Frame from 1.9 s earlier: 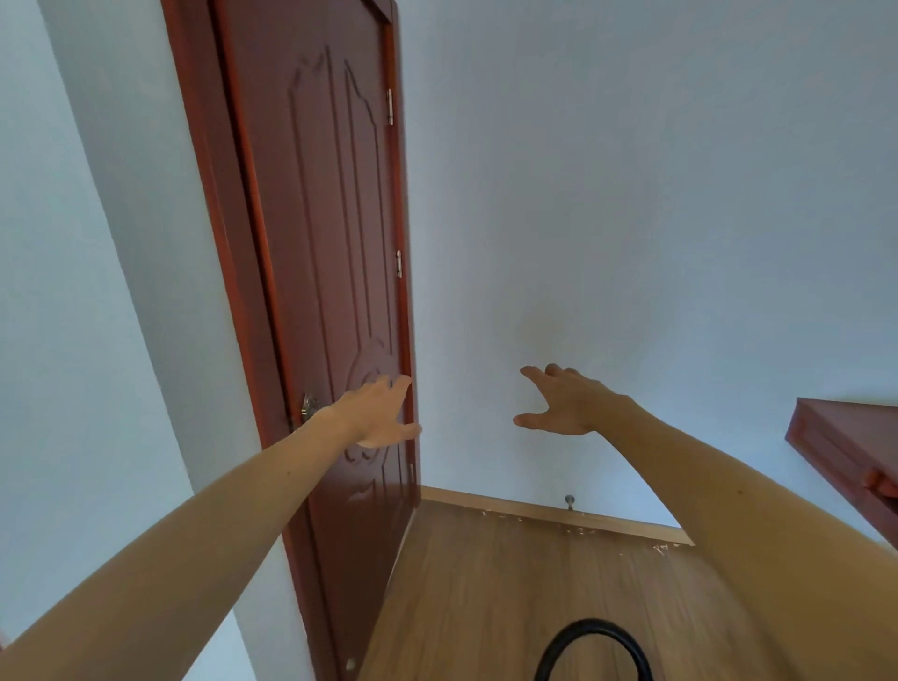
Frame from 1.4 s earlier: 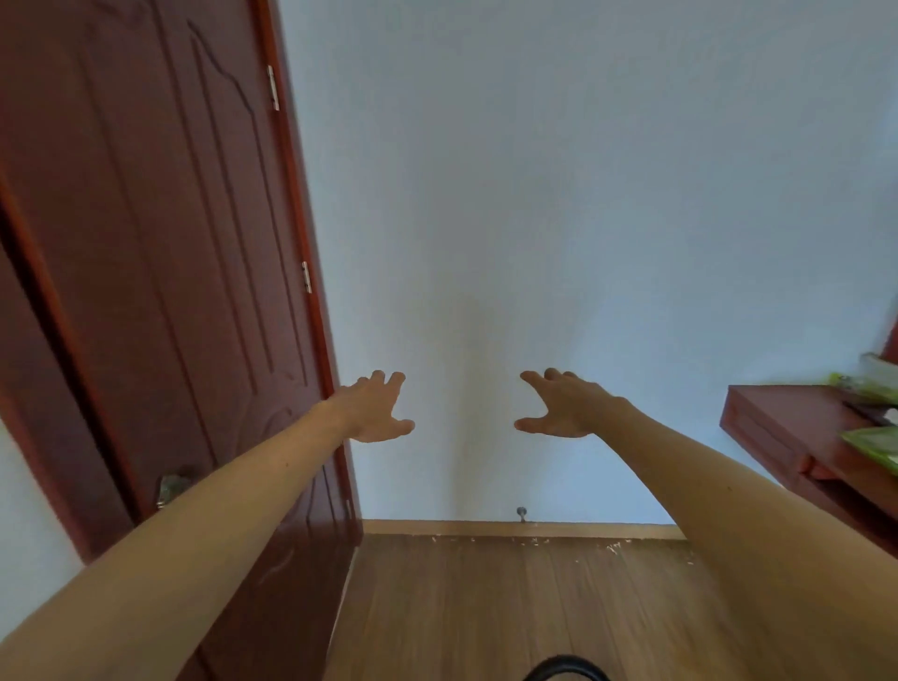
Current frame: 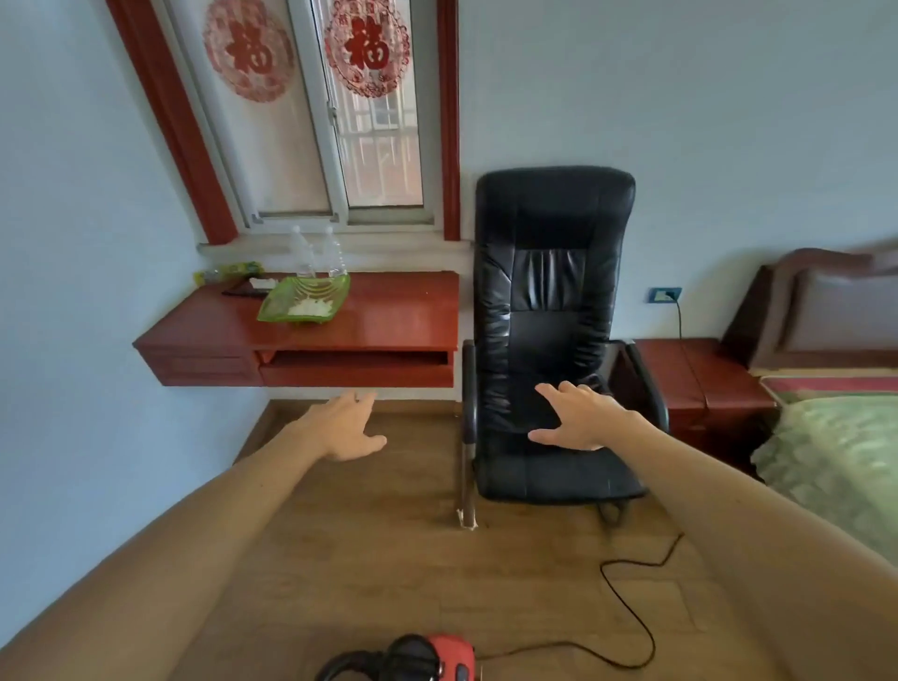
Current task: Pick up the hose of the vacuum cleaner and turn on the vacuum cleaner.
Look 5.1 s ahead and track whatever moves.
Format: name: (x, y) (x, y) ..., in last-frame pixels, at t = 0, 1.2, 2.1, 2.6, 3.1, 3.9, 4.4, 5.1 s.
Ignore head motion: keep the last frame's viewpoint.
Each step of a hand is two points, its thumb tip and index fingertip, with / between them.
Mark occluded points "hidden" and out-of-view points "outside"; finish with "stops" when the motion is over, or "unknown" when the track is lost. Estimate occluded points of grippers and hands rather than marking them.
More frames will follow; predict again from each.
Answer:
black ribbed vacuum hose: (341, 664) (341, 664) (341, 664) outside outside outside outside outside
left hand: (386, 437)/(369, 396) outside outside outside outside outside outside outside
right hand: (530, 433)/(541, 382) outside outside outside outside (402, 663)/(395, 642) outside outside

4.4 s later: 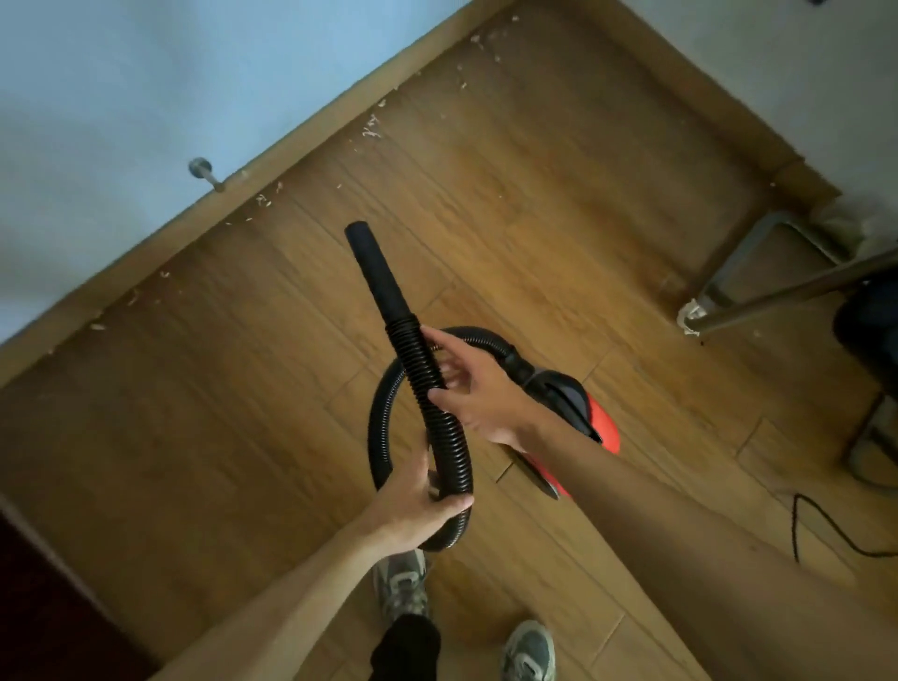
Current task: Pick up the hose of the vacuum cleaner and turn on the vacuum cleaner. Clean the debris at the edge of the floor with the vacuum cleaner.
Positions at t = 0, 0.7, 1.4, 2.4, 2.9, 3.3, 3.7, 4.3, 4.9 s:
black ribbed vacuum hose: (446, 435) (406, 434) (427, 425) (498, 428) (495, 435) (488, 432) (485, 432) (476, 422) (383, 420)
left hand: (475, 495)/(453, 426) (419, 454)/(398, 378) (445, 423)/(424, 364) (539, 435)/(523, 384) (545, 437)/(534, 387) (537, 434)/(528, 386) (530, 436)/(523, 387) (523, 412)/(494, 371) (388, 432)/(364, 368)
right hand: (430, 392)/(420, 327) (368, 365)/(354, 330) (402, 366)/(381, 337) (590, 435)/(606, 456) (574, 424)/(598, 449) (573, 420)/(592, 447) (576, 420)/(590, 445) (462, 352)/(451, 311) (346, 372)/(330, 331)

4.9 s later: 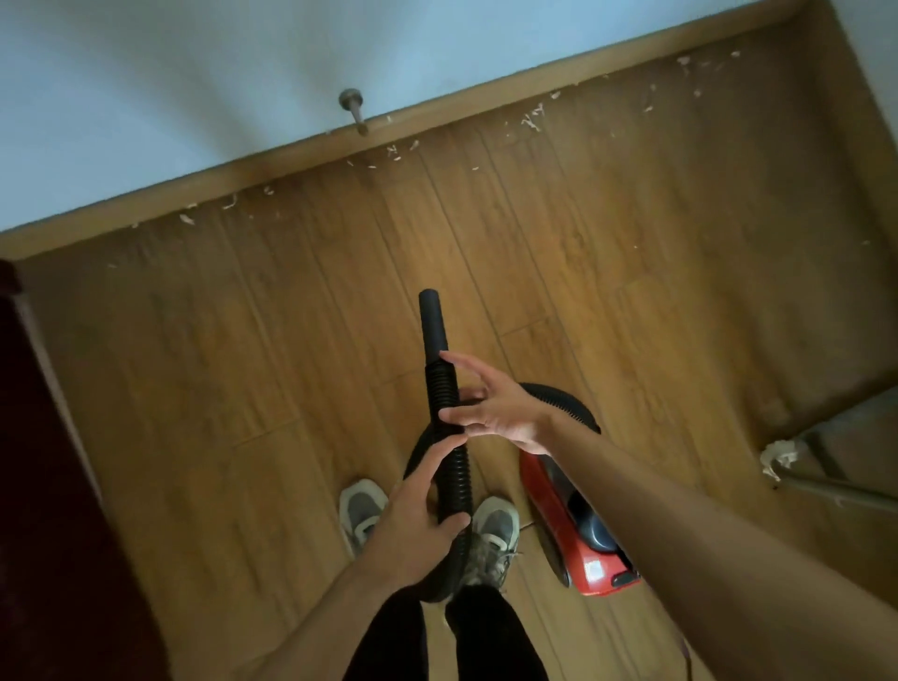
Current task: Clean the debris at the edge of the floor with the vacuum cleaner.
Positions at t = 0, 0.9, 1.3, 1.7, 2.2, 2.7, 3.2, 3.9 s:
black ribbed vacuum hose: (453, 475) (260, 376) (224, 341) (198, 316) (151, 317) (140, 315) (140, 310) (155, 287)
left hand: (466, 510)/(469, 432) (275, 401)/(249, 332) (244, 358)/(209, 298) (220, 325)/(173, 281) (166, 321)/(123, 287) (152, 313)/(114, 294) (147, 309)/(113, 289) (157, 282)/(127, 258)
right hand: (443, 420)/(437, 359) (238, 332)/(225, 283) (203, 293)/(181, 259) (163, 280)/(150, 252) (111, 293)/(96, 273) (104, 297)/(93, 287) (110, 294)/(101, 284) (134, 267)/(131, 255)

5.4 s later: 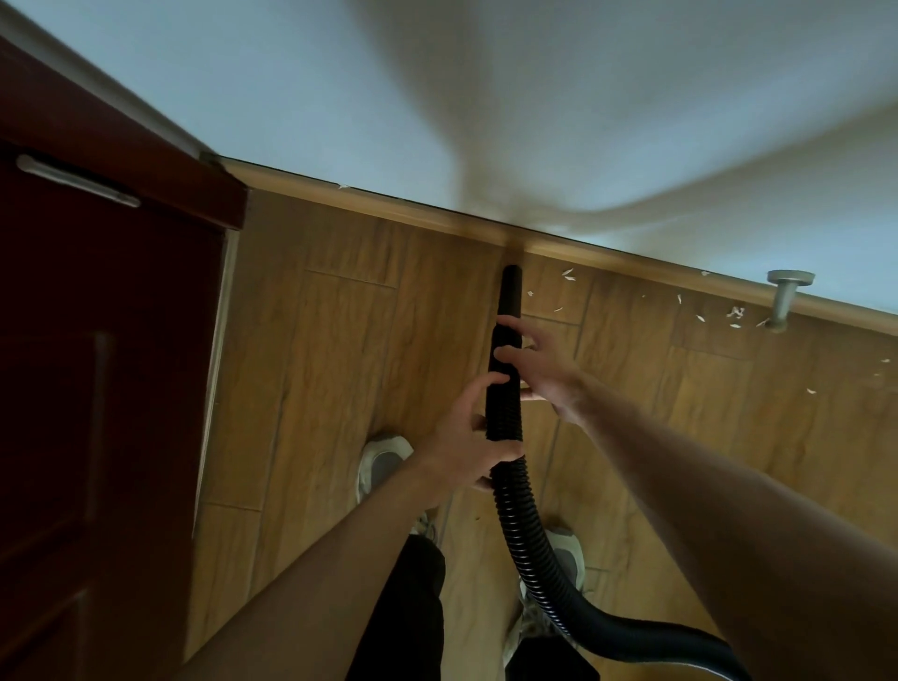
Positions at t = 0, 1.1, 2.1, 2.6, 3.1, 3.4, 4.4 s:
black ribbed vacuum hose: (504, 421) (523, 513) (557, 468) (543, 441) (559, 434) (587, 425) (659, 429)
left hand: (523, 450)/(515, 379) (550, 556)/(543, 474) (582, 508)/(578, 437) (566, 473)/(565, 407) (584, 469)/(586, 404) (610, 465)/(626, 401) (686, 465)/(702, 406)
right hand: (497, 352)/(496, 319) (519, 441)/(516, 402) (551, 401)/(547, 364) (543, 368)/(544, 333) (559, 365)/(561, 329) (592, 362)/(593, 329) (670, 371)/(668, 335)

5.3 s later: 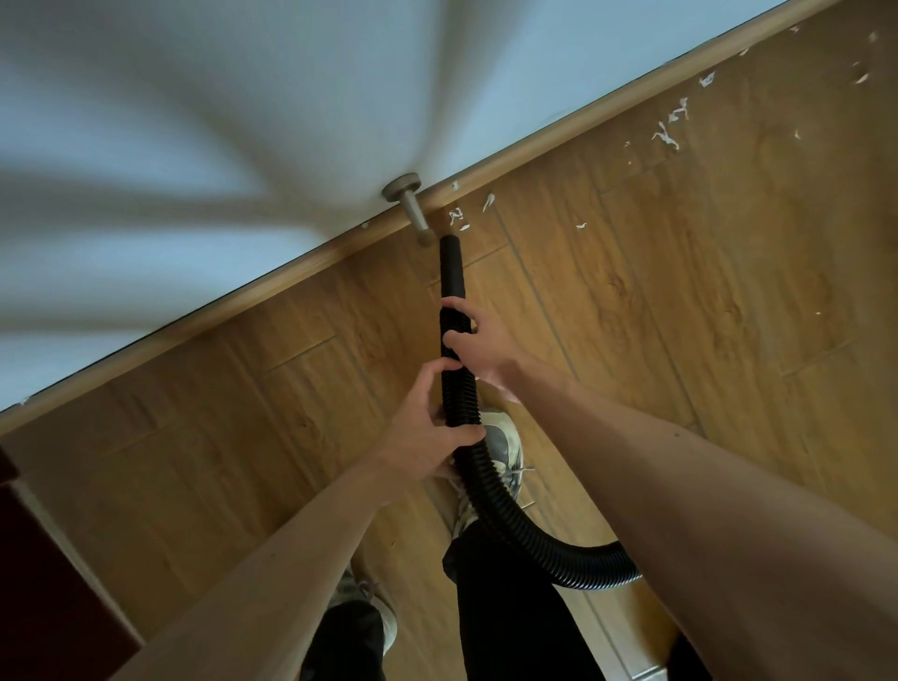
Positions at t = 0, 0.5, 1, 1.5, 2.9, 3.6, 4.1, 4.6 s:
black ribbed vacuum hose: (462, 403) (479, 380) (476, 371) (503, 365) (583, 330) (639, 261) (633, 245) (643, 230)
left hand: (485, 430)/(471, 370) (506, 404)/(491, 342) (503, 392)/(487, 327) (530, 390)/(518, 325) (616, 355)/(621, 292) (688, 282)/(684, 228) (670, 267)/(675, 209) (675, 253)/(689, 192)
right hand: (450, 338)/(442, 300) (466, 314)/(456, 276) (459, 304)/(448, 265) (495, 297)/(487, 259) (593, 274)/(594, 243) (643, 201)/(638, 173) (638, 187)/(636, 158) (645, 173)/(643, 143)

